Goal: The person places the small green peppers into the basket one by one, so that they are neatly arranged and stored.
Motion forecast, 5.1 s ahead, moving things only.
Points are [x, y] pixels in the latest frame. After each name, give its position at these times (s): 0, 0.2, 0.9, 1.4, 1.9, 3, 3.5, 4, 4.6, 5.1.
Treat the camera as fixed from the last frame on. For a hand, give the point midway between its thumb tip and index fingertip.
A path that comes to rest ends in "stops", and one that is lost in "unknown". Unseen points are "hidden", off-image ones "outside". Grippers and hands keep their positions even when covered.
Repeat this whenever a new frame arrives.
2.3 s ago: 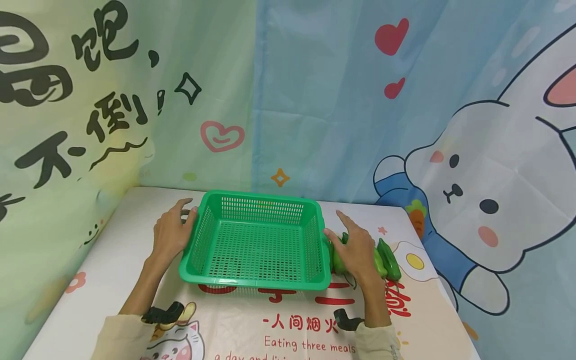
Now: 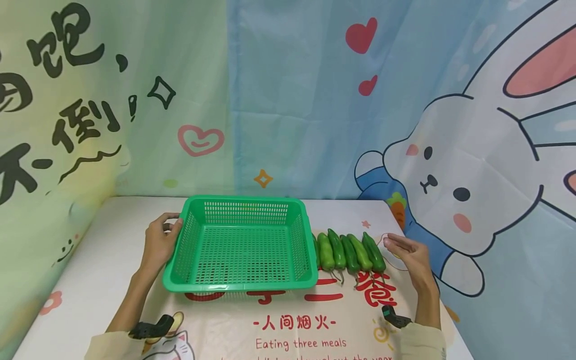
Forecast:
right hand: [391, 235] [391, 237] [389, 244] [385, 246] [382, 246] [379, 246] [380, 247] [382, 245] [384, 243] [384, 240]

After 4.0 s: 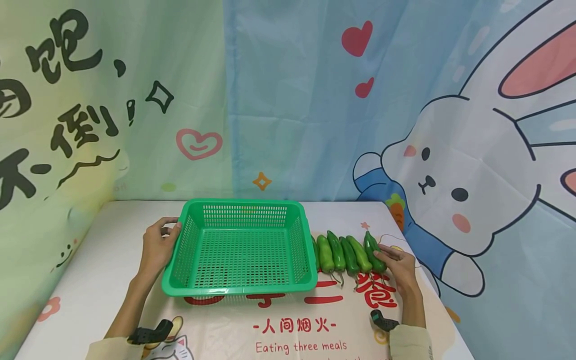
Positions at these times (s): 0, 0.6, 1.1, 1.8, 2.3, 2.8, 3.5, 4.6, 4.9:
dark green pepper: [374, 253] [376, 251] [375, 248] [370, 242] [363, 236] [355, 233] [340, 231] [324, 228] [319, 227]
right hand: [381, 246] [383, 244] [383, 242] [378, 235] [372, 229] [366, 226] [348, 225] [333, 222] [329, 222]

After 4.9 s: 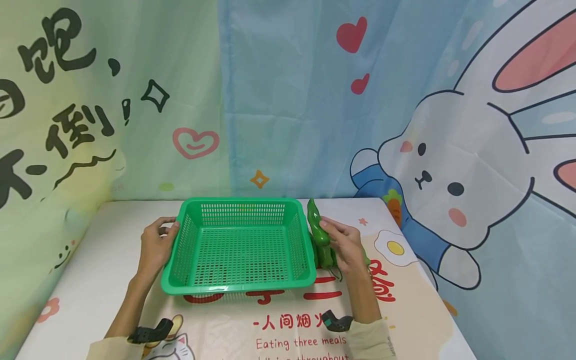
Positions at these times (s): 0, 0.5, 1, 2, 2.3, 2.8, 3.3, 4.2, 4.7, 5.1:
dark green pepper: [317, 224] [308, 224] [297, 225] [279, 226] [275, 226] [267, 226] [257, 227] [244, 228] [236, 229] [229, 227]
right hand: [327, 219] [319, 220] [308, 220] [291, 221] [287, 220] [280, 220] [270, 221] [257, 224] [250, 222] [243, 222]

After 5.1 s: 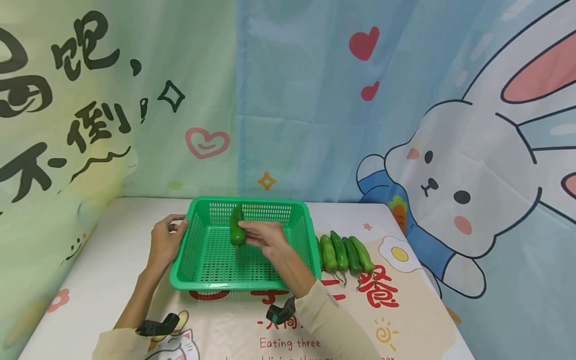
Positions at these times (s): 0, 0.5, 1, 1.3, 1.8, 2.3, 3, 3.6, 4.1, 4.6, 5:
dark green pepper: [237, 226] [230, 228] [221, 232] [219, 234] [214, 237] [210, 242] [207, 249] stops
right hand: [251, 221] [242, 224] [236, 226] [235, 228] [229, 230] [225, 234] [229, 236] stops

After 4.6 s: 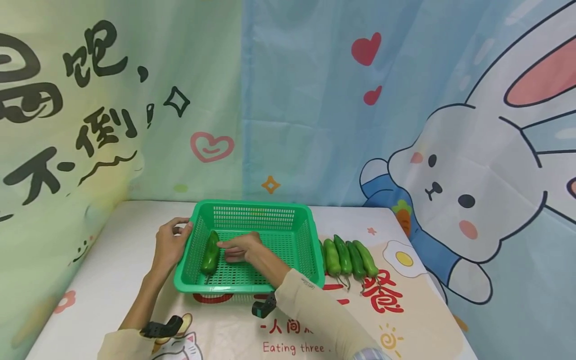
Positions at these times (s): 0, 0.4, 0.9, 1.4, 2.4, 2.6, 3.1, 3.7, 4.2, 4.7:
right hand: [235, 239] [234, 241] [244, 237] [252, 235] [282, 226] [288, 224] [307, 220] [334, 219] [351, 225] [364, 230]

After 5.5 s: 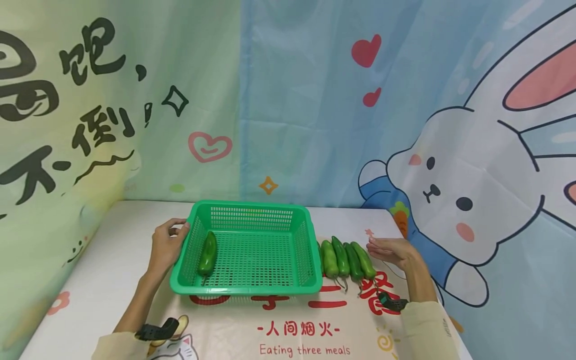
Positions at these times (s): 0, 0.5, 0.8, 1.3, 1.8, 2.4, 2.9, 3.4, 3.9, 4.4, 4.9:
slim light green pepper: [364, 260] [364, 260] [364, 260] [364, 260] [364, 260] [365, 261] [366, 260] [369, 259] [372, 256] [373, 252] [373, 250]
right hand: [373, 239] [380, 242] [378, 247] [372, 250] [369, 251] [369, 252] [370, 253] [374, 252] [376, 249] [380, 245] [382, 245]

